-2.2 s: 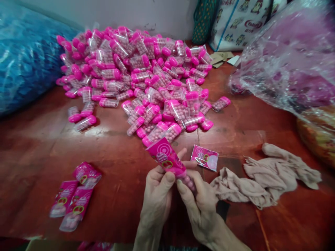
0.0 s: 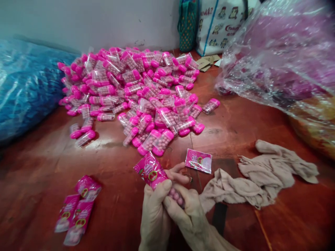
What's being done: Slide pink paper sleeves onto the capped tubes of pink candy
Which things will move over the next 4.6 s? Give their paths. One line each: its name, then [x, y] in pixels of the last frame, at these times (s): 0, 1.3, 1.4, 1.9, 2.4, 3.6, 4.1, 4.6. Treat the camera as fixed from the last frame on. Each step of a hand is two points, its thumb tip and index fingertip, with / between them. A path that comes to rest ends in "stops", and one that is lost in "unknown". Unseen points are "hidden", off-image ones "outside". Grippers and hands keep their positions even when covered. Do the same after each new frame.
pink printed sleeve: [151, 171] [175, 161] [174, 161] [192, 168] [186, 161] [192, 157] [165, 157] [164, 165]
capped tube of pink candy: [172, 192] [173, 184] [172, 185] [184, 189] [181, 185] [193, 180] [186, 182] [188, 188]
left hand: [170, 178]/[177, 180] [183, 187]/[184, 182] [182, 185]/[182, 179] [191, 193]/[192, 180] [191, 191]/[192, 186] [180, 184]/[180, 179] [179, 166]/[187, 164] [181, 174]/[187, 168]
right hand: [162, 197]/[159, 198] [177, 177]/[174, 185] [176, 178]/[172, 183] [174, 175]/[176, 184] [185, 172]/[178, 179] [184, 174]/[180, 178] [184, 192]/[178, 190] [184, 204]/[180, 179]

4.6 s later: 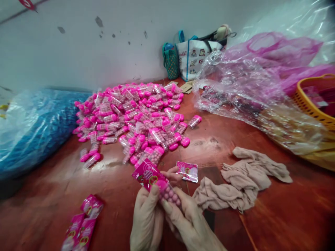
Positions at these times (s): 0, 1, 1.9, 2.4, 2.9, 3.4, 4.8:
pink printed sleeve: [150, 176] [149, 173] [158, 165] [159, 166] [161, 166] [158, 166] [162, 166]
capped tube of pink candy: [169, 193] [156, 196] [161, 190] [160, 190] [162, 188] [160, 187] [164, 188]
left hand: [159, 181]/[165, 176] [153, 184]/[160, 189] [163, 193]/[166, 195] [162, 191]/[164, 197] [164, 190]/[168, 195] [162, 190]/[165, 196] [166, 190]/[168, 195]
right hand: [167, 207]/[167, 188] [170, 191]/[165, 179] [178, 191]/[169, 195] [179, 186]/[170, 191] [181, 188]/[172, 192] [179, 185]/[170, 181] [173, 187]/[166, 178]

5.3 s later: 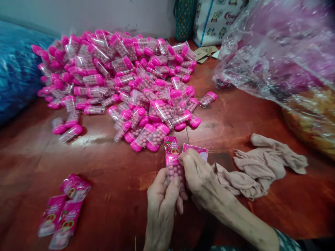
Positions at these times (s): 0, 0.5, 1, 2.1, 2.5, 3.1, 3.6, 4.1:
pink printed sleeve: [172, 149] [163, 145] [167, 148] [169, 153] [166, 154] [154, 157] [147, 155] [156, 162]
capped tube of pink candy: [175, 172] [169, 170] [173, 173] [174, 180] [174, 179] [171, 180] [166, 174] [175, 179]
left hand: [178, 175]/[181, 185] [173, 171]/[178, 176] [177, 179]/[180, 172] [163, 175]/[174, 171] [167, 175]/[174, 175] [158, 176]/[163, 176] [152, 158]/[154, 157] [161, 164]/[164, 166]
right hand: [191, 170]/[181, 173] [179, 164]/[175, 162] [175, 176]/[172, 162] [173, 190]/[172, 163] [175, 190]/[172, 161] [171, 188]/[168, 166] [163, 190]/[169, 160] [174, 188]/[170, 176]

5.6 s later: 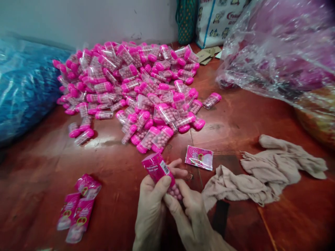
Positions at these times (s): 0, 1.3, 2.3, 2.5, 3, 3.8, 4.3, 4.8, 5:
pink printed sleeve: [158, 170] [187, 166] [180, 162] [172, 159] [176, 161] [183, 166] [184, 163] [182, 170] [179, 172]
capped tube of pink candy: [173, 190] [180, 189] [175, 184] [171, 181] [174, 184] [176, 187] [180, 185] [183, 189] [179, 191]
left hand: [168, 173]/[177, 172] [186, 191]/[191, 197] [180, 182]/[184, 188] [180, 178]/[176, 171] [180, 183]/[170, 168] [182, 187]/[184, 193] [186, 187]/[192, 191] [185, 196]/[189, 193] [181, 193]/[183, 187]
right hand: [170, 198]/[168, 183] [177, 178]/[179, 174] unknown

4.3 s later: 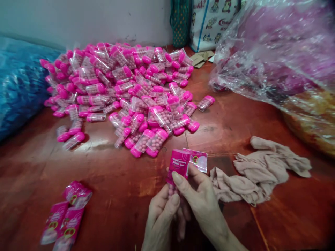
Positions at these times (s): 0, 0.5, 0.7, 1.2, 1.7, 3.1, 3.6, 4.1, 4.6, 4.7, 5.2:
pink printed sleeve: [178, 167] [177, 174] [174, 176] [175, 172] [177, 173] [150, 182] [151, 184] [153, 174] [162, 174] [159, 174] [149, 182]
capped tube of pink candy: [174, 190] [178, 194] [174, 196] [172, 194] [174, 196] [165, 201] [164, 202] [165, 190] [172, 193] [171, 192] [164, 196]
left hand: [181, 192]/[187, 195] [180, 201]/[184, 197] [176, 198]/[178, 191] [177, 198]/[178, 191] [169, 192]/[173, 193] [161, 188]/[168, 187] [168, 186]/[170, 191] [157, 180]/[170, 180] [166, 182]/[178, 179] [162, 182]/[175, 178] [140, 178]/[136, 176]
right hand: [174, 174]/[172, 176] [165, 182]/[161, 187] [164, 187]/[158, 187] [171, 182]/[163, 182] [172, 183]/[164, 183] [162, 212]/[157, 193] [156, 221]/[154, 205] [162, 198]/[159, 186] [169, 198]/[168, 183] [169, 198]/[169, 183] [163, 203]/[159, 202]

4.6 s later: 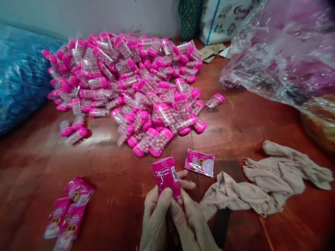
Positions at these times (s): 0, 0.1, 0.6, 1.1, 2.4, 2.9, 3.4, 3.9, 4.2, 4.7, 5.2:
pink printed sleeve: [166, 176] [163, 176] [153, 185] [149, 186] [162, 174] [159, 173] [159, 175] [160, 174] [160, 173] stops
capped tube of pink candy: [176, 197] [175, 196] [168, 200] [164, 201] [174, 192] [170, 190] [171, 192] [171, 191] stops
left hand: [170, 186]/[183, 183] [166, 186]/[180, 182] [144, 181]/[140, 178] [148, 180]/[148, 179] [158, 200]/[164, 189] [161, 197]/[165, 187] [158, 189]/[163, 190] [156, 192]/[162, 187] [160, 191]/[163, 192] [160, 188]/[163, 194] [161, 188]/[164, 190]
right hand: [174, 203]/[172, 185] [173, 203]/[172, 185] [167, 207]/[162, 205] [161, 208]/[156, 198] [170, 196]/[162, 184] [168, 196]/[163, 182] [169, 199]/[163, 189] [167, 197]/[166, 181] [169, 201]/[167, 183] [170, 198]/[169, 180] [170, 201]/[168, 183]

